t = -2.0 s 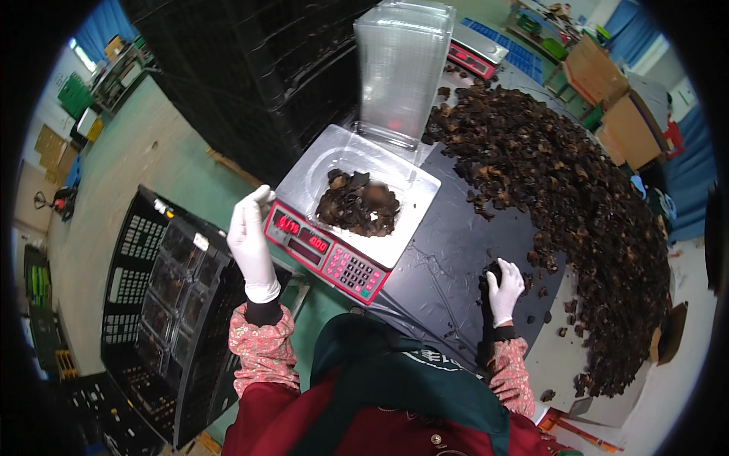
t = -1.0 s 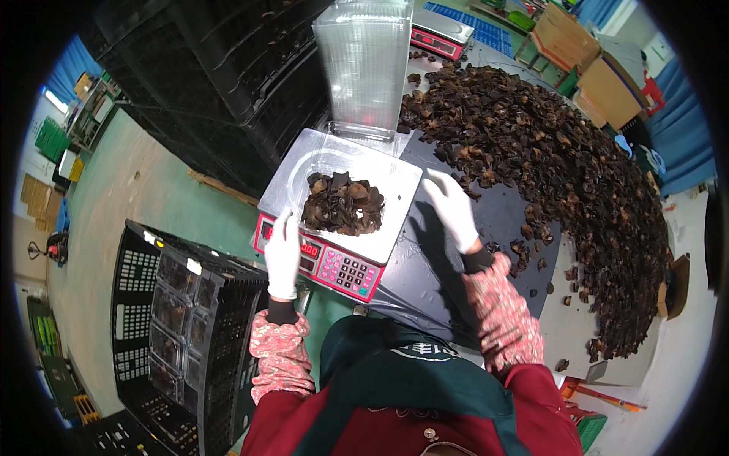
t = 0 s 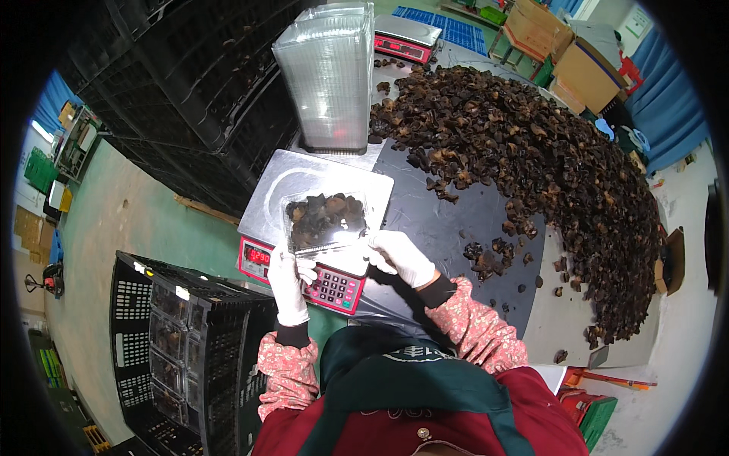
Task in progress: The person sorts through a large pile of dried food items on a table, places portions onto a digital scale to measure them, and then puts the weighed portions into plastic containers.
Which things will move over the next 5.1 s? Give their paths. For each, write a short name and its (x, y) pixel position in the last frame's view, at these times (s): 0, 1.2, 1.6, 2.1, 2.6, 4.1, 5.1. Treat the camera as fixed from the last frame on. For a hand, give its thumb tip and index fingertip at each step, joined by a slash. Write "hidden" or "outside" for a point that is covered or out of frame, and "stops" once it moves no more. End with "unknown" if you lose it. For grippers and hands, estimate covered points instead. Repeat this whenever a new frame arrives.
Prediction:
clear plastic clamshell container: (327, 225) (310, 258) (156, 403) (210, 426) hidden hidden hidden
handful of dark wood ear mushrooms: (489, 258) (489, 258) (489, 258) (489, 258) (489, 258) (478, 261) (472, 261)
left hand: (287, 253)/(289, 237) (315, 270)/(299, 260) (153, 414)/(142, 397) (221, 429)/(219, 437) (188, 137)/(199, 133) (347, 273)/(348, 257) (458, 263)/(468, 253)
right hand: (372, 237)/(362, 246) (319, 228)/(330, 215) (362, 253)/(353, 255) (366, 222)/(356, 226) (444, 269)/(434, 266) (481, 256)/(491, 243) (481, 277)/(480, 259)

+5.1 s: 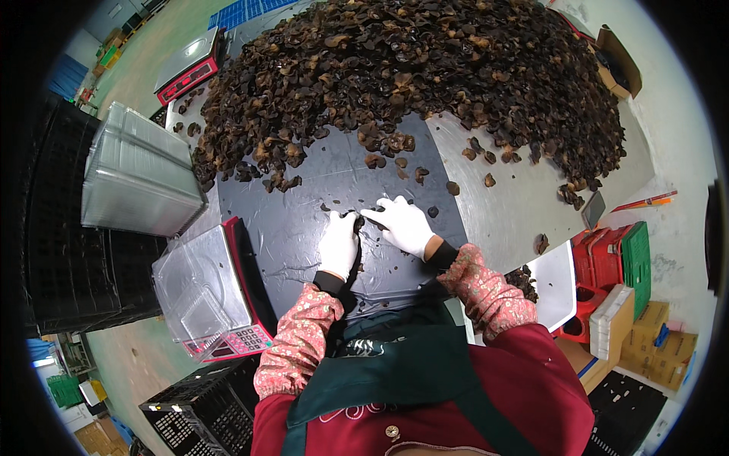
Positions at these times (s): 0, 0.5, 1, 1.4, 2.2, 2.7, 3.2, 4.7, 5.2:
handful of dark wood ear mushrooms: (357, 225) (234, 302) (187, 312) (196, 310) (196, 310) (196, 310) (196, 310) hidden hidden
handful of dark wood ear mushrooms: hidden (361, 210) (204, 283) hidden hidden hidden hidden hidden hidden
handful of dark wood ear mushrooms: hidden hidden hidden hidden (371, 136) (334, 203) (362, 196) (180, 331) hidden
handful of dark wood ear mushrooms: hidden hidden hidden hidden (396, 141) (415, 170) (379, 179) (285, 243) (199, 320)
left hand: (351, 231)/(355, 213) (250, 303)/(240, 287) (190, 312)/(179, 304) (188, 310)/(182, 300) (375, 140)/(363, 129) (319, 202)/(328, 193) (360, 201)/(356, 194) (179, 332)/(170, 327) (183, 331)/(174, 318)
right hand: (383, 228)/(368, 212) (355, 221)/(349, 216) (199, 312)/(187, 291) (350, 198)/(347, 188) (398, 130)/(400, 109) (421, 164)/(412, 153) (366, 165)/(359, 161) (265, 232)/(258, 229) (201, 335)/(191, 321)

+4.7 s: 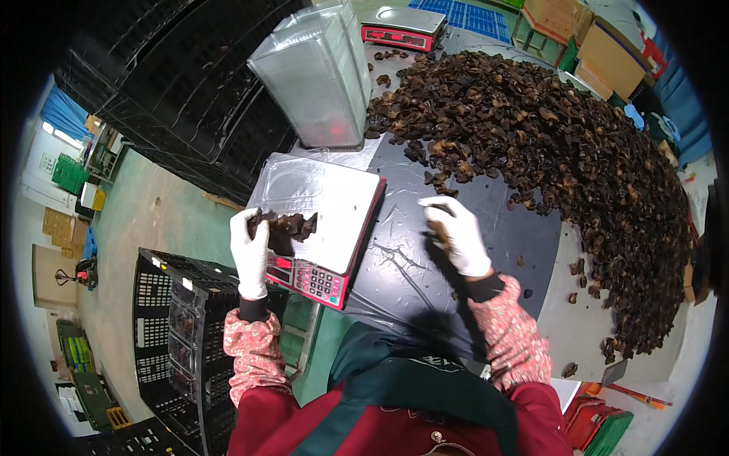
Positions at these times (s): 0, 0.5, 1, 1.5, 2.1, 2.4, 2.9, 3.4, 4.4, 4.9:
handful of dark wood ear mushrooms: (439, 234) (287, 229) hidden hidden hidden hidden hidden hidden hidden hidden
small bunch of wood ear mushroom pieces: hidden (473, 250) (478, 258) (440, 302) (443, 305) (421, 304) (269, 222) hidden hidden hidden
handful of dark wood ear mushrooms: hidden hidden hidden hidden hidden hidden hidden (584, 276) (584, 268) (545, 265)
left hand: (263, 225)/(257, 213) (268, 227)/(264, 209) (371, 266)/(380, 256) (437, 285)/(445, 288) (444, 285)/(455, 300) (428, 296)/(440, 280) (275, 216)/(261, 198) (461, 298)/(469, 271) (510, 293)/(514, 296) (527, 248)/(537, 265)
right hand: (431, 214)/(424, 206) (278, 242)/(277, 223) (474, 261)/(476, 252) (498, 274)/(499, 271) (519, 289)/(521, 284) (426, 300)/(430, 289) (404, 278)/(411, 261) (500, 336)/(502, 335) (563, 265)/(585, 259) (526, 271)/(529, 263)

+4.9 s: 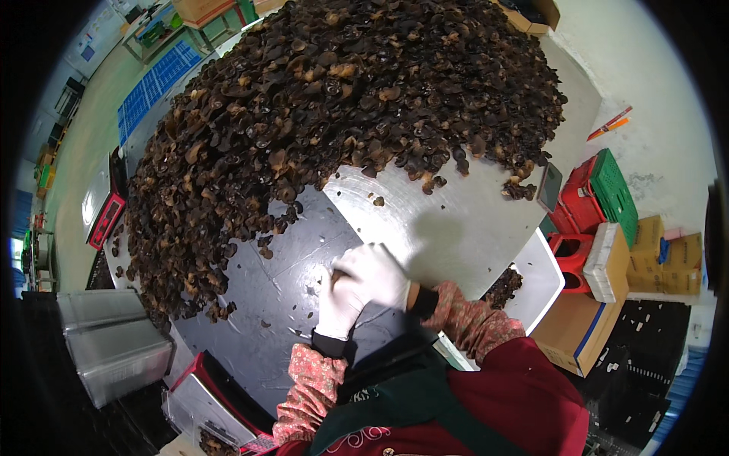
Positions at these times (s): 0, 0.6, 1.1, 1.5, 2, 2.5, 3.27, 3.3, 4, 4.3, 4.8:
clear plastic clamshell container: (207, 431) (207, 431) (207, 431) (207, 431) (207, 431) (215, 450) (205, 447) (205, 447) (209, 426) (212, 413) (213, 412)
handful of dark wood ear mushrooms: (339, 275) (323, 314) (316, 342) (273, 388) outside outside hidden hidden hidden hidden hidden
handful of dark wood ear mushrooms: hidden hidden (416, 186) (384, 251) (296, 328) (271, 342) (294, 296) (290, 294) (292, 319) stops
left hand: (319, 265)/(347, 259) (309, 307)/(315, 297) (300, 334)/(303, 326) (260, 378)/(259, 368) (245, 444)/(246, 434) outside/(210, 455) (216, 443)/(185, 446) (214, 448)/(185, 452) outside outside outside/(217, 449)
right hand: (343, 281)/(341, 265) (371, 210)/(376, 197) (405, 201)/(405, 187) (392, 226)/(376, 223) (289, 300)/(282, 306) (262, 317)/(258, 320) (305, 299)/(279, 272) (305, 298)/(279, 270) (226, 432)/(198, 424) (189, 388)/(176, 375) (170, 373)/(159, 343)

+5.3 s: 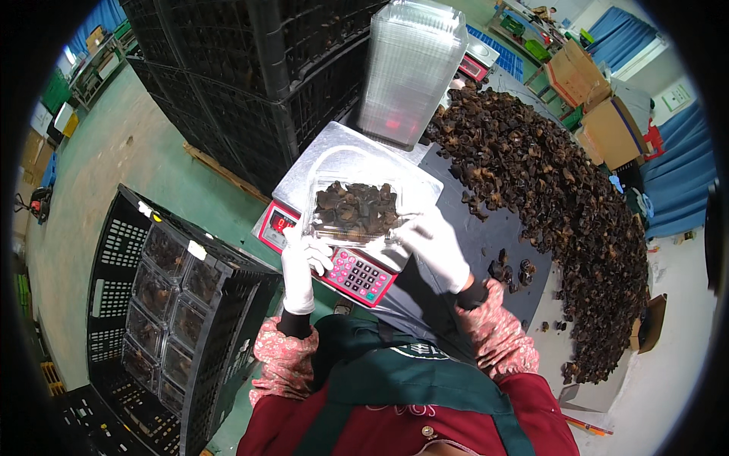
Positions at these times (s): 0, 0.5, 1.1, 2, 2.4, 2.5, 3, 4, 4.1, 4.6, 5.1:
clear plastic clamshell container: (355, 211) (360, 210) (369, 210) (142, 287) hidden hidden hidden hidden hidden hidden hidden
handful of dark wood ear mushrooms: (508, 271) (508, 271) (508, 271) (508, 271) (508, 271) (508, 271) (508, 271) (501, 269) (508, 272) (500, 269) (374, 216)
left hand: (287, 227)/(310, 218) (320, 239)/(317, 220) (303, 315)/(311, 310) (132, 291)/(138, 286) (98, 212)/(90, 205) (139, 122)/(140, 109) (361, 14)/(362, 14) (338, 239)/(347, 237) (351, 247)/(358, 236) (486, 271)/(493, 260) (374, 218)/(382, 208)
right hand: (402, 237)/(403, 231) (409, 228)/(402, 236) (476, 211)/(465, 217) (398, 258)/(384, 256) (448, 283)/(440, 283) (461, 296)/(455, 296) (480, 336)/(478, 333) (496, 252)/(499, 250) (512, 261)/(512, 261) (489, 280)/(502, 262) (498, 277)/(501, 269)

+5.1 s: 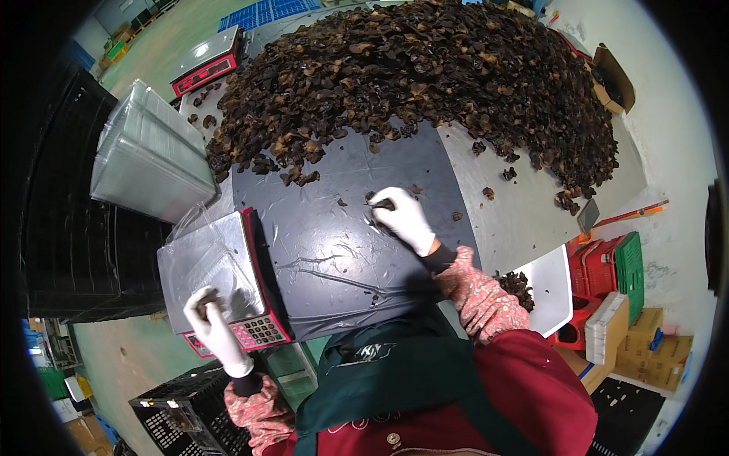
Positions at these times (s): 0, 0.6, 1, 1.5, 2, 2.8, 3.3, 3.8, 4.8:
handful of dark wood ear mushrooms: (207, 302) (206, 299) (216, 289) (216, 289) (216, 289) (216, 289) (216, 289) (216, 289) hidden
small bunch of wood ear mushroom pieces: hidden (364, 209) (385, 205) (389, 215) (307, 249) (211, 288) hidden hidden hidden
left hand: (213, 299)/(209, 288) (211, 309)/(191, 287) (333, 232)/(338, 216) (375, 217)/(367, 213) (304, 250)/(313, 239) (204, 300)/(195, 282) (317, 259)/(320, 246) (392, 184)/(392, 175) (320, 36)/(321, 37)
right hand: (374, 214)/(372, 203) (224, 293)/(210, 280) (391, 217)/(393, 207) (406, 209)/(401, 207) (344, 242)/(337, 229) (216, 283)/(205, 273) (441, 200)/(459, 195) (520, 256)/(523, 246) (342, 33)/(342, 29)

